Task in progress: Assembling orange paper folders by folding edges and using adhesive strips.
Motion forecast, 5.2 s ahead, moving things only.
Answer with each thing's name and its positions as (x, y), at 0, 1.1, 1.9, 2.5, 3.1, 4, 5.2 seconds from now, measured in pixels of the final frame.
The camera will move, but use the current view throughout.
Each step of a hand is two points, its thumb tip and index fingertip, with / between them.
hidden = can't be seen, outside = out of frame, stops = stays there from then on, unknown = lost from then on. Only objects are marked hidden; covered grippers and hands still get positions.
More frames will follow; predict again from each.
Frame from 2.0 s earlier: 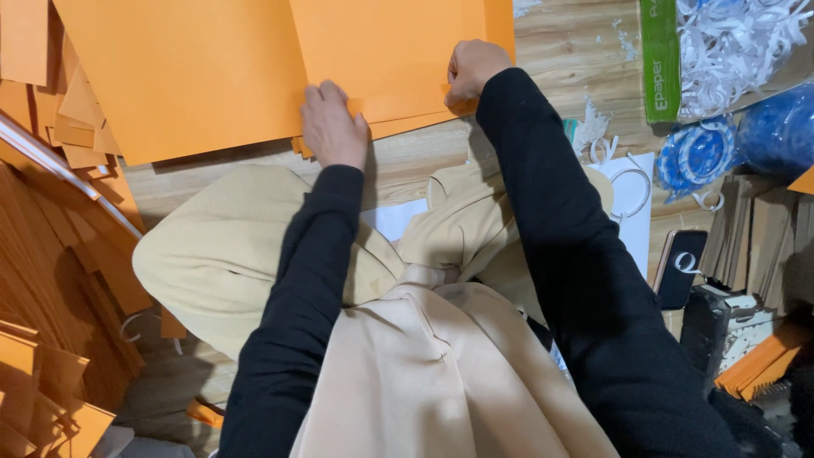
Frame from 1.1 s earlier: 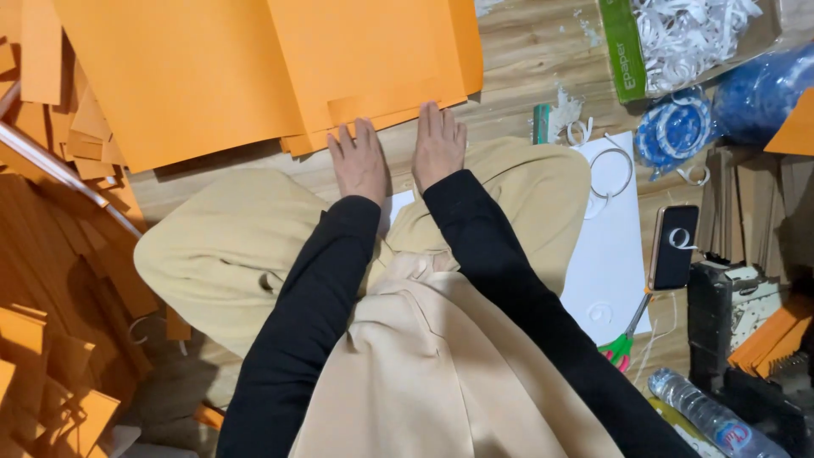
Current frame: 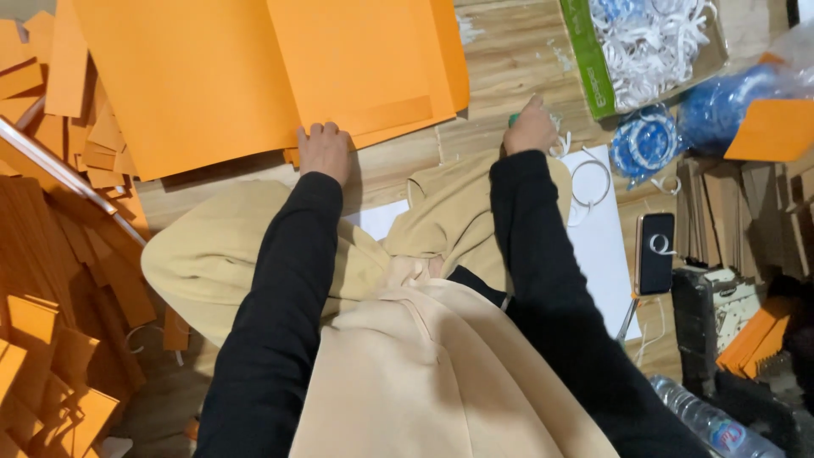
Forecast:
orange paper folder: (280, 74) (280, 74) (285, 77) (342, 65) (354, 35) (340, 19) (340, 49)
small green stapler: (515, 122) (364, 135) (479, 133) stops
left hand: (336, 151)/(342, 145) (317, 136)/(319, 99) (231, 145)/(223, 155) (342, 130)/(320, 102) (379, 112)/(376, 85) (446, 65)/(430, 18) (421, 119)/(408, 77)
right hand: (515, 130)/(530, 111) (371, 147)/(365, 133) (488, 116)/(492, 97) (448, 117)/(430, 98) (431, 76)/(433, 47) (442, 74)/(448, 78) (444, 102)/(448, 105)

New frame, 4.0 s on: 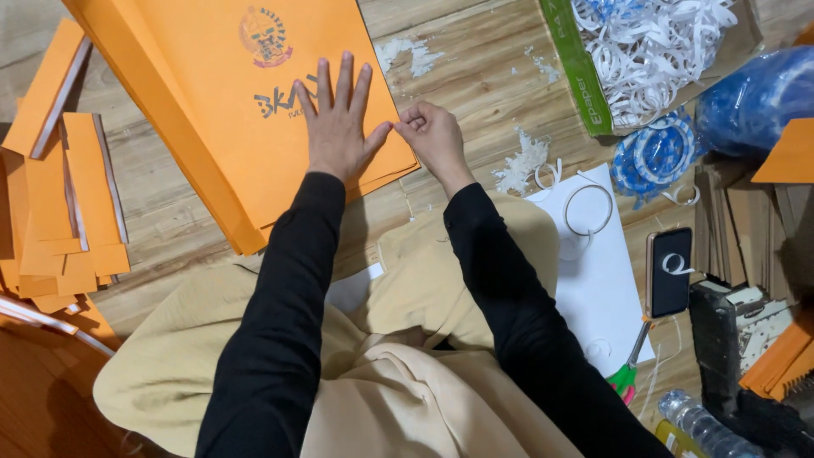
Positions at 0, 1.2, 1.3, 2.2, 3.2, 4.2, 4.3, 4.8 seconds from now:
orange paper folder: (254, 95) (267, 122) (268, 124) (272, 127) (276, 118) (258, 88) (260, 91) (271, 155)
left hand: (395, 120)/(368, 64) (378, 182)/(355, 137) (378, 181)/(355, 136) (373, 178)/(357, 137) (279, 159)/(230, 125) (280, 128)/(232, 90) (321, 162)/(279, 125) (294, 177)/(287, 164)
right hand: (396, 124)/(403, 126) (403, 154)/(409, 154) (403, 153)/(409, 154) (401, 152)/(407, 151) (410, 160)/(420, 159) (411, 164)/(419, 162) (409, 164)/(417, 161) (341, 317)/(336, 298)

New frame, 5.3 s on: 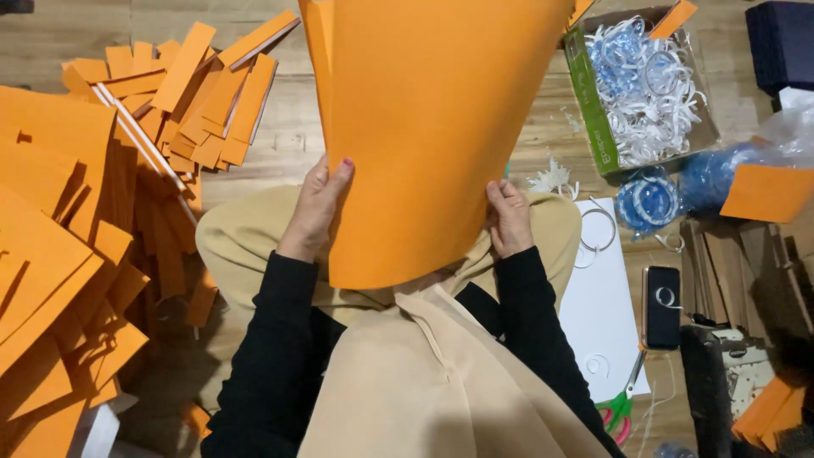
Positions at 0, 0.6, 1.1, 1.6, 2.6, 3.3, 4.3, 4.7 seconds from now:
orange paper folder: (379, 81) (379, 81) (379, 81) (379, 81) (383, 82) (449, 84) stops
orange adhesive paper strip: hidden hidden hidden hidden (252, 108) (367, 80) (408, 137) (407, 133)
right hand: (484, 180)/(485, 187) (482, 201)/(478, 191) (415, 183)/(413, 176) (346, 178)/(357, 150) (397, 131)/(390, 122) (445, 117)/(441, 109) (374, 145)/(375, 147) (370, 145)/(374, 146)

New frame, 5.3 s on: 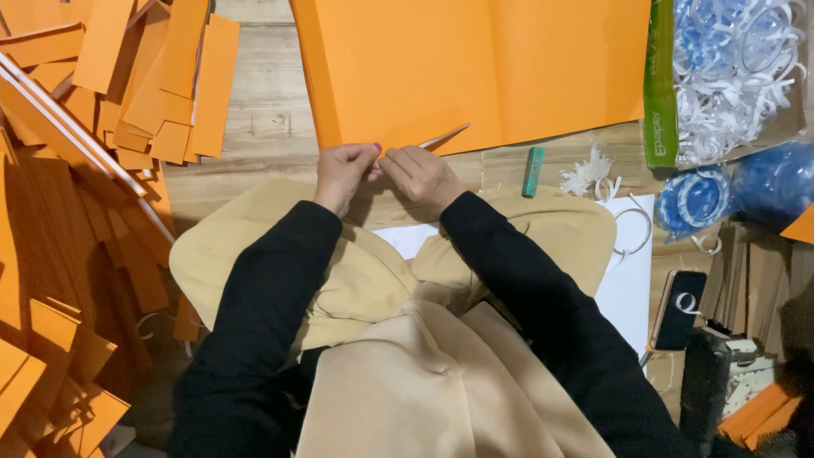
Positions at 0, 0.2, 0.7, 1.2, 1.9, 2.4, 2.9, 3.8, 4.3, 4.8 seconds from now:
orange adhesive paper strip: (421, 132) (422, 132) (404, 106) (427, 142) (454, 111) (439, 145) (428, 138) (458, 134) (496, 158) (478, 144)
curled white tape backing: hidden hidden (666, 130) (620, 144) stops
left hand: (376, 147)/(380, 148) (379, 145)/(383, 146) (366, 125)/(369, 126) (392, 142)/(397, 142) (407, 154)/(402, 149) (391, 157)/(384, 155) (308, 128)/(312, 116) (382, 162)/(370, 134) (381, 160)/(367, 133) (377, 157)/(365, 134)
right hand: (378, 166)/(381, 163) (383, 162)/(385, 161) (693, 170)/(682, 172) (446, 129)/(441, 129) (462, 117)/(462, 106) (419, 152)/(427, 131) (408, 140)/(417, 134) (433, 134)/(445, 137) (465, 164)/(482, 162) (447, 149)/(465, 150)

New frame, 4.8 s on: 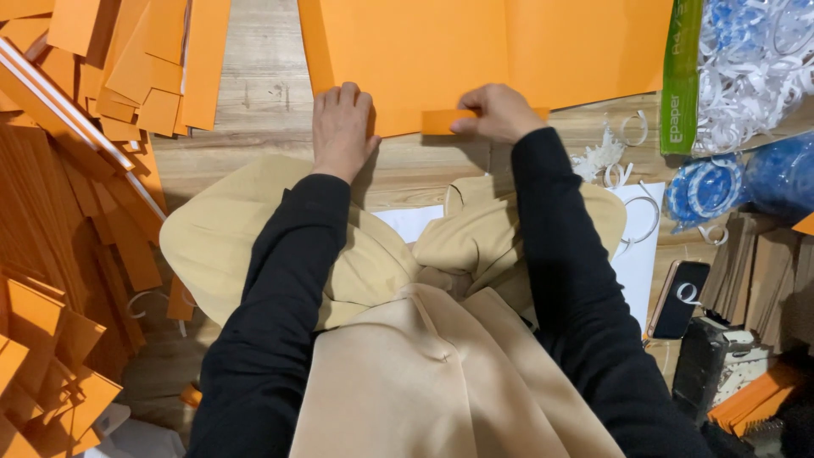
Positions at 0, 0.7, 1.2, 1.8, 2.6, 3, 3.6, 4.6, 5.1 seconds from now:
orange adhesive paper strip: (483, 121) (421, 112) (425, 113) stops
left hand: (376, 132)/(364, 107) (301, 117)/(325, 92) (301, 118)/(326, 93) (367, 116)/(367, 116) (380, 128)/(376, 127) (380, 127)/(377, 128) (381, 127)/(377, 127) (418, 140)/(420, 129) (398, 147)/(396, 143)
right hand: (451, 126)/(470, 128) (391, 122)/(410, 122) (395, 124)/(413, 124) (398, 121)/(418, 120) (417, 128)/(441, 101) (447, 119)/(480, 107) (445, 118)/(469, 109) (450, 132)/(467, 99) (452, 161)/(472, 123)

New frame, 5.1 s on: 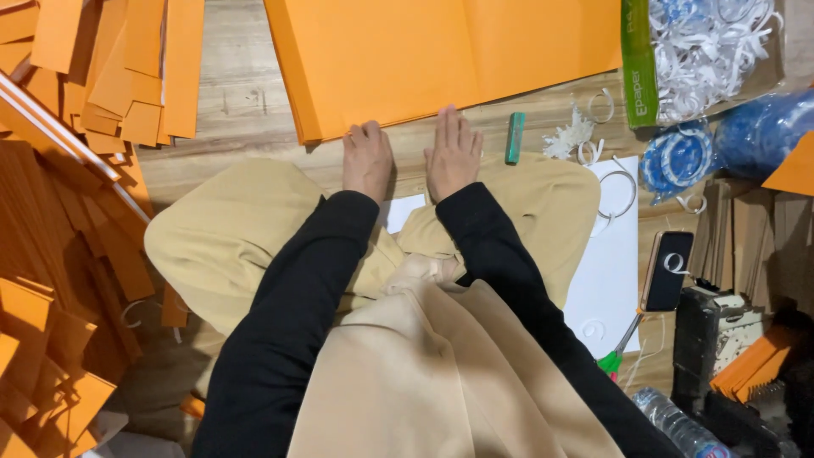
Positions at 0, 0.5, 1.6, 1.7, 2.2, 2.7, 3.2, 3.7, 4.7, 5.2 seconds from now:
orange paper folder: (460, 53) (460, 53) (460, 53) (460, 53) (460, 53) (460, 53) (461, 45) (454, 34) (532, 29) (376, 26)
small green stapler: (514, 137) (516, 128) (446, 113) (442, 113) (344, 150) (480, 116) (533, 113) (531, 101) hidden hidden
left hand: (373, 142)/(372, 139) (356, 125)/(357, 128) (349, 121)/(353, 120) (349, 119)/(353, 119) (354, 112)/(352, 118) (355, 125)/(349, 119) (368, 148)/(388, 125) (372, 152)/(386, 121) outside (264, 65)/(259, 51)
right hand: (427, 151)/(442, 114) (513, 147)/(525, 130) (445, 135)/(447, 103) (439, 136)/(439, 104) (354, 169)/(344, 149) (471, 132)/(492, 103) (546, 78)/(552, 93) (550, 56)/(555, 73) unknown

